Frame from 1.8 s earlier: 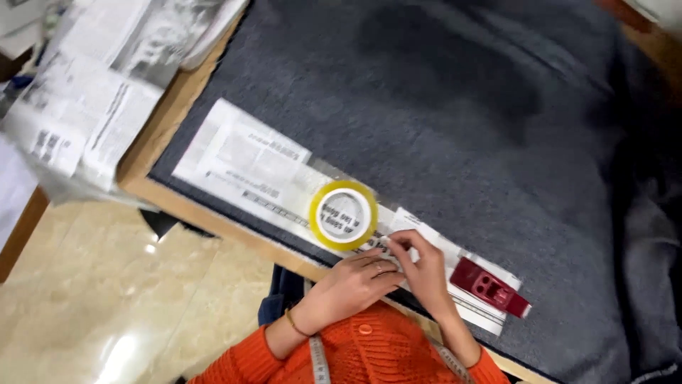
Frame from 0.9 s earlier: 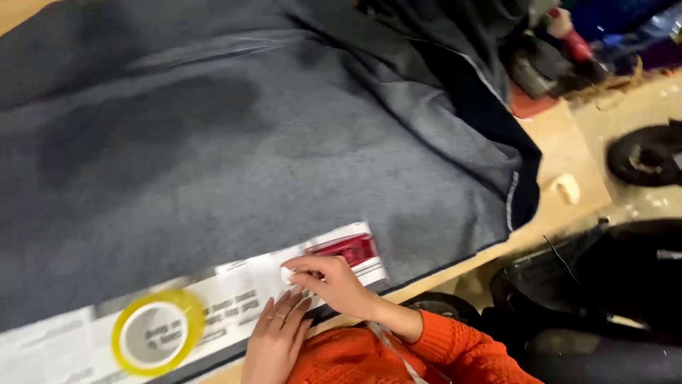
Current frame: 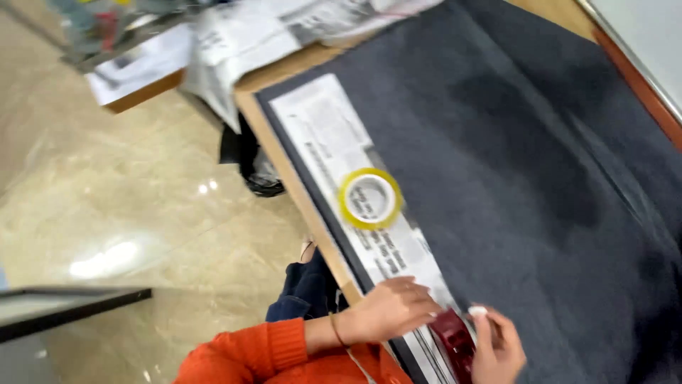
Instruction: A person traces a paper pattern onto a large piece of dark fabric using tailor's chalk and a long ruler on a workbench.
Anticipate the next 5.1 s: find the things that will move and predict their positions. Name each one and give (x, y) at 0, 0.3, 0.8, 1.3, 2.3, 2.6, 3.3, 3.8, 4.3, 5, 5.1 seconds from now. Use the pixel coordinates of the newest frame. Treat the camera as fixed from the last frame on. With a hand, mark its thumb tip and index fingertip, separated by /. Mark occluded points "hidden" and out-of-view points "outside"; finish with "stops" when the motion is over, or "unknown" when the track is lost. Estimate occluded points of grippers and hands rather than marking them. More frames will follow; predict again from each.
long clear ruler with red edge: (378, 15) (378, 15) (378, 15) (378, 15) (363, 33) (358, 59) (411, 150) (387, 121) stops
white tailor's chalk: (477, 311) (449, 276) (401, 216) (396, 209) (411, 30) (524, 80) (556, 295) (447, 261) (434, 244) (431, 235) (431, 234)
left hand: (437, 317)/(440, 310) (403, 283)/(417, 271) (314, 128)/(322, 122) (268, 72)/(255, 36) (277, 65)/(281, 43) (277, 46)/(281, 34) (357, 91)/(362, 90) (360, 75)/(369, 78) (360, 79)/(364, 92) (333, 69)/(350, 58) (335, 69)/(351, 59)
right hand: (480, 314)/(482, 312) (443, 260)/(446, 259) (403, 211)/(404, 213) (398, 204)/(400, 206) (411, 26)/(411, 35) (524, 76)/(514, 87) (560, 297)/(544, 290) (451, 263)/(441, 258) (436, 246)/(436, 246) (431, 237)/(433, 238) (432, 236)/(432, 238)

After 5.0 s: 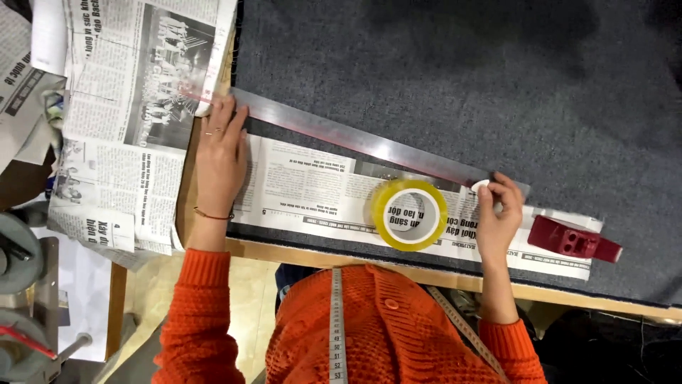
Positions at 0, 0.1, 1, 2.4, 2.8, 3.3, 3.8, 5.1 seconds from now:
long clear ruler with red edge: (352, 139) (349, 139) (359, 130) (359, 136) (363, 132) (388, 140) (391, 141) (338, 120)
white tailor's chalk: (480, 186) (480, 185) (482, 186) (496, 184) (496, 185) (500, 189) (502, 189) hidden
left hand: (243, 134)/(247, 108) (244, 131)/(249, 107) (258, 109)/(255, 81) (247, 106)/(251, 92) (251, 98)/(252, 93) (233, 94)/(303, 98) (281, 82)/(338, 119) (291, 115)/(349, 123)
right hand: (482, 188)/(485, 188) (482, 187)/(484, 188) (485, 190)/(485, 188) (498, 186)/(497, 185) (498, 186)/(499, 186) (503, 192)/(502, 189) (505, 191)/(503, 189) (274, 123)/(273, 127)

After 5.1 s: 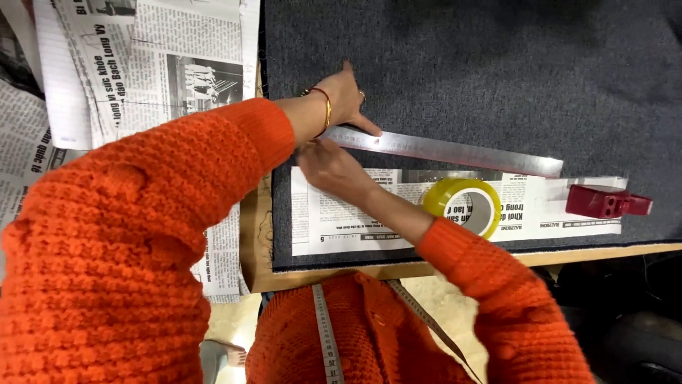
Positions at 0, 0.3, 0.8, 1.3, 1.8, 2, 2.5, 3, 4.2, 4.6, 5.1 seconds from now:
long clear ruler with red edge: (392, 144) (390, 143) (389, 142) (384, 143) (376, 139) (374, 141) (369, 140) (381, 141) (388, 141) stops
white tailor's chalk: hidden hidden hidden hidden hidden hidden (484, 143) (513, 209) hidden hidden hidden
yellow tape roll: (464, 209) (464, 209) (464, 209) (464, 209) (464, 209) (464, 209) (464, 209) (464, 209) (460, 211) (457, 209) (391, 216)
left hand: (323, 139)/(380, 135) (315, 147)/(381, 137) (373, 136)/(372, 142) (374, 129)/(387, 146) (412, 133)/(422, 149) (409, 133)/(410, 145) (422, 137)/(418, 150) (422, 166)/(421, 155) (364, 217)/(365, 189) (364, 217)/(366, 187) (354, 212)/(359, 185)
right hand: (311, 151)/(309, 155) (388, 162)/(388, 175) (356, 161)/(354, 163) (436, 169)/(431, 175) (401, 162)/(397, 165) (409, 162)/(403, 164) (494, 154)/(495, 156) (520, 213)/(519, 212) (441, 251)/(476, 196) (436, 239)/(457, 234) (384, 249)/(397, 236)

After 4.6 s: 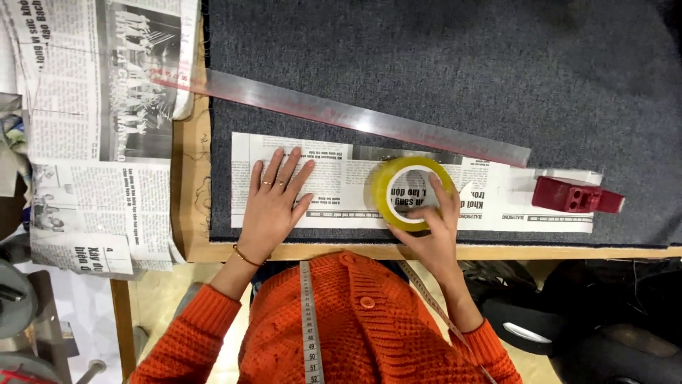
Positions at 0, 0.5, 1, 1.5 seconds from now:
white tailor's chalk: hidden hidden (471, 192) (448, 181)
yellow tape roll: (412, 193) (341, 195) stops
left hand: (313, 194)/(315, 162) (303, 188)/(310, 160) (292, 162)/(302, 139) (425, 138)/(431, 149)
right hand: (388, 223)/(409, 218) (332, 229)/(346, 216) (462, 199)/(484, 192) (445, 184)/(444, 181)

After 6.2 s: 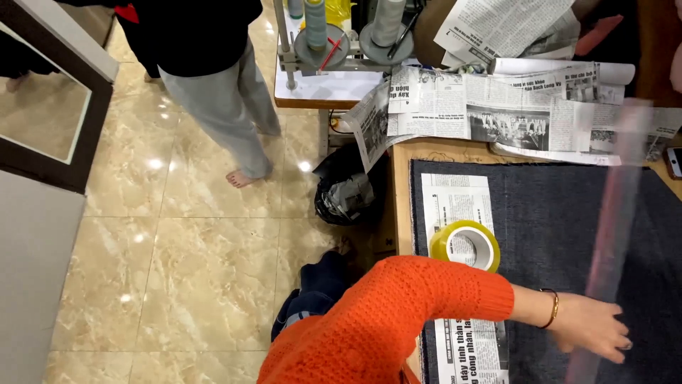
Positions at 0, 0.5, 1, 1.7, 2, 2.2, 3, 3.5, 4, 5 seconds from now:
long clear ruler with red edge: (607, 256) (608, 243) (535, 259) (404, 270) (404, 321) (416, 316) (436, 167) stops
white tailor's chalk: hidden hidden outside outside outside outside (441, 255) (504, 177) (507, 180) (486, 180)
left hand: (567, 348)/(618, 359) (578, 336)/(608, 339) (542, 357)/(567, 338) (415, 309)/(413, 275) (400, 332)/(388, 312) (398, 317)/(383, 303) (429, 173)/(452, 161) (430, 165)/(450, 154) stops

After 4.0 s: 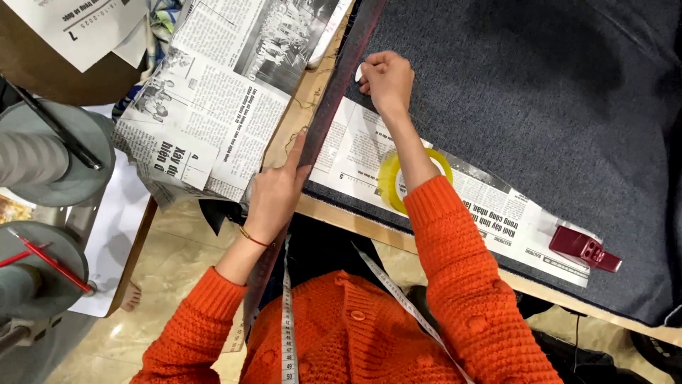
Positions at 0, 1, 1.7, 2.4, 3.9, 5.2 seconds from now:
long clear ruler with red edge: (308, 153) (307, 159) (308, 157) (309, 155) (403, 275) (444, 175)
white tailor's chalk: (360, 73) (356, 110) (333, 125) (331, 142) (450, 291) (487, 212)
left hand: (309, 168)/(301, 134) (309, 169)/(304, 132) (308, 168)/(303, 131) (308, 166)/(303, 131) (429, 280)/(436, 272) (439, 188)/(443, 174)
right hand: (365, 64)/(364, 64) (362, 105)/(362, 101) (338, 116)/(334, 115) (334, 135)/(331, 133) (448, 293)/(451, 291) (487, 211)/(489, 211)

